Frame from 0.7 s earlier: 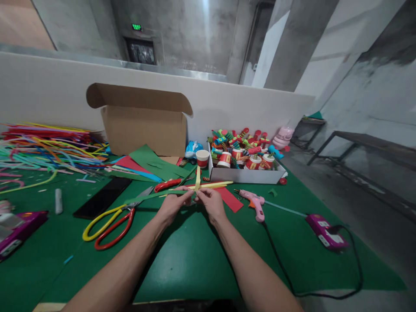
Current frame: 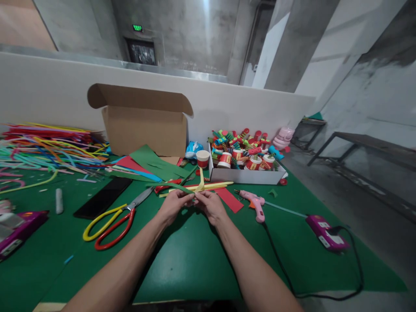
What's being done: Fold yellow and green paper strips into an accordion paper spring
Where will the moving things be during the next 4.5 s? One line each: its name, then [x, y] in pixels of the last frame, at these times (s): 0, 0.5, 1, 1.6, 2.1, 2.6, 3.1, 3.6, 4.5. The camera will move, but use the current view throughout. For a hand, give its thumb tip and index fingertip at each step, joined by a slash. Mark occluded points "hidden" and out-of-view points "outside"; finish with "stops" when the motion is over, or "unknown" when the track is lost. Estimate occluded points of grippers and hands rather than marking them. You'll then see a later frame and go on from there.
right hand: [195, 192]/[196, 195] [195, 192]/[196, 191] [204, 184]/[203, 190] [194, 191]/[190, 192] [195, 191]/[195, 197] [203, 183]/[196, 194] [193, 195]/[196, 197] [199, 189]/[201, 197] [216, 178]/[215, 184]

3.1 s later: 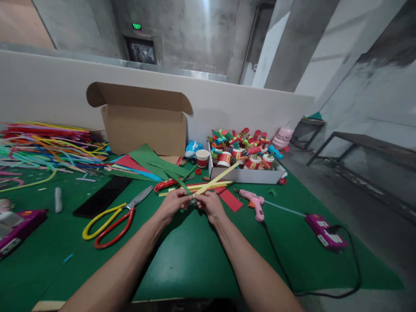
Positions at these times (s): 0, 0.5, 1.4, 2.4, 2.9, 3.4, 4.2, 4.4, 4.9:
right hand: [193, 194]/[195, 197] [198, 189]/[201, 196] [216, 178]/[215, 183] [194, 191]/[195, 194] [194, 194]/[194, 195] [194, 193]/[195, 195] [192, 194]/[193, 194] [194, 192]/[195, 193] [194, 190]/[197, 191]

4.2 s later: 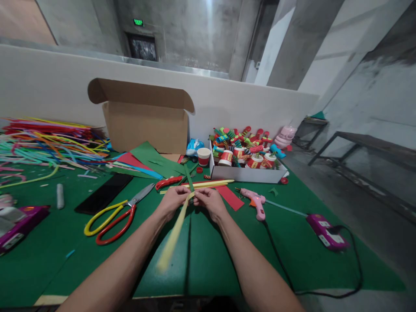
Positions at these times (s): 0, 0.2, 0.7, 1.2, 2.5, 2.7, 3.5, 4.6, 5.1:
left hand: [196, 194]/[191, 196] [195, 194]/[193, 195] [195, 188]/[191, 194] [195, 189]/[191, 194] [194, 188]/[191, 191] [194, 187]/[191, 189] [195, 189]/[191, 194] [190, 191]/[194, 184] [193, 191]/[196, 190]

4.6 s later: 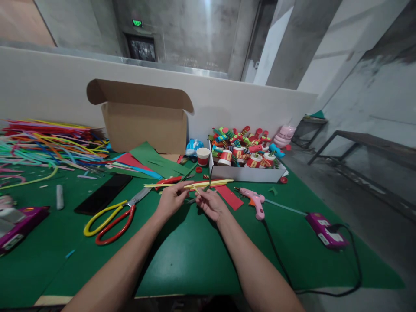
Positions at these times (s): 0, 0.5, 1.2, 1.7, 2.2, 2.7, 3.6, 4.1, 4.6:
left hand: [189, 191]/[194, 184] [192, 190]/[195, 190] [189, 183]/[189, 191] [192, 186]/[189, 192] [195, 190]/[188, 195] stops
right hand: [196, 188]/[200, 191] [196, 190]/[201, 193] [197, 187]/[200, 187] [189, 196]/[192, 194] [189, 196]/[195, 193] [192, 191]/[198, 194] [200, 184]/[201, 188] [199, 190]/[201, 191] [192, 194]/[192, 195]

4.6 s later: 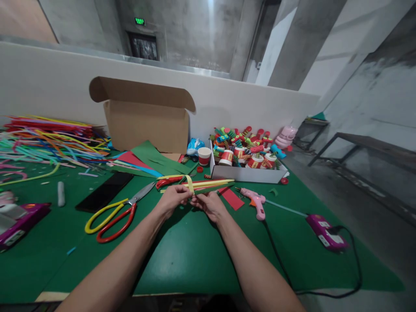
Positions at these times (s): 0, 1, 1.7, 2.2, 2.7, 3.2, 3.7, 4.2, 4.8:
yellow and green paper strips joined at one end: [193, 193] [200, 189] [195, 191] [198, 190] [202, 185] [193, 189] [193, 191] [193, 192] [196, 189]
left hand: [196, 192]/[190, 195] [195, 187]/[193, 192] [198, 193]/[195, 193] [200, 196]/[197, 196] [180, 188]/[186, 189] [192, 188]/[192, 190] stops
right hand: [193, 193]/[193, 194] [201, 189]/[201, 190] [196, 190]/[197, 189] [198, 187]/[200, 189] [202, 184]/[204, 186] [193, 190]/[195, 190] [190, 192]/[193, 194] stops

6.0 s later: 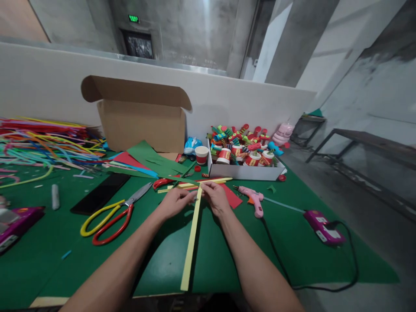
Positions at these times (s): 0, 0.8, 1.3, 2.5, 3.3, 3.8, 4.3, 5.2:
yellow and green paper strips joined at one end: [200, 187] [198, 183] [193, 189] [190, 193] [192, 190] [191, 193] [192, 192] [197, 190]
left hand: [197, 195]/[193, 203] [190, 184]/[195, 192] [194, 188]/[189, 191] [193, 191]/[187, 194] [194, 190]/[191, 193] [193, 191]/[190, 191] [193, 191]/[188, 193] [197, 192]/[194, 188]
right hand: [200, 184]/[202, 185] [202, 182]/[205, 182] [191, 188]/[194, 187] [189, 190]/[192, 193] [192, 189]/[195, 190] [193, 189]/[194, 189] [191, 192]/[193, 189] [194, 187]/[196, 187]

